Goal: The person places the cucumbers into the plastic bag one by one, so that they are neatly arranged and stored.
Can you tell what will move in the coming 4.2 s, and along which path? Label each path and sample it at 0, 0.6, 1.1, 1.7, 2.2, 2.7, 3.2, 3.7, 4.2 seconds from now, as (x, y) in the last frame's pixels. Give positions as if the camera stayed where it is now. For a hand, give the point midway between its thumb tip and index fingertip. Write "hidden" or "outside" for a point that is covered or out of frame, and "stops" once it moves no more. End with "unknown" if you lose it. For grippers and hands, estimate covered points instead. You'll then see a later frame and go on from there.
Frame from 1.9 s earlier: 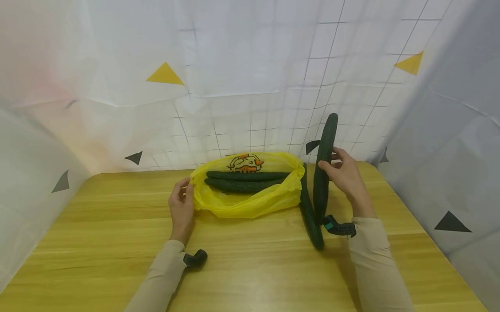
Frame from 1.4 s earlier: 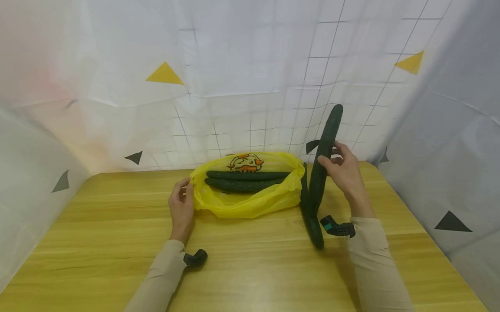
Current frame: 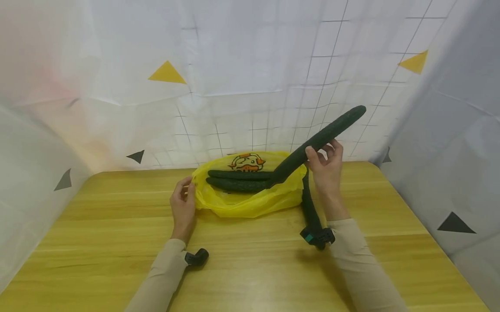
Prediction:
dark green cucumber: (314, 145) (298, 142) (281, 145) (264, 152) (247, 163) (237, 178) (234, 185) (233, 190) (233, 193)
right hand: (321, 142) (299, 147) (286, 152) (274, 162) (260, 172) (254, 183) (251, 188) (249, 193) (249, 195)

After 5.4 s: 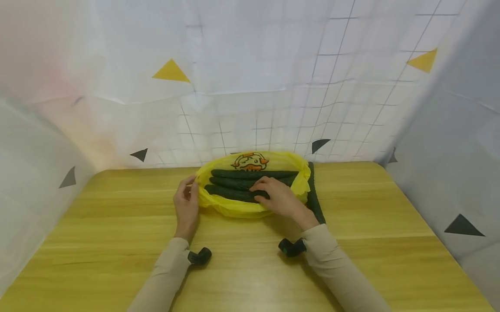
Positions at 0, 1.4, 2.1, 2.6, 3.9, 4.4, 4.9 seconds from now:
dark green cucumber: (315, 206) (315, 206) (318, 211) (318, 211) (330, 190) (331, 181) (328, 168)
right hand: (258, 194) (321, 169) (314, 187) (314, 187) (331, 168) (332, 159) (332, 150)

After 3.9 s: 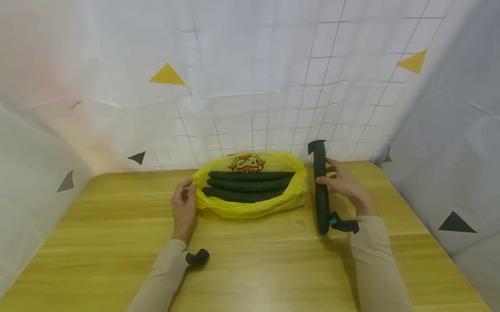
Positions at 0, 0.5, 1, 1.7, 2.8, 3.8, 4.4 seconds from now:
dark green cucumber: (321, 187) (322, 178) (319, 165) (322, 146) (310, 139) (288, 141) (274, 146)
right hand: (326, 168) (327, 159) (326, 150) (331, 140) (319, 138) (296, 145) (286, 154)

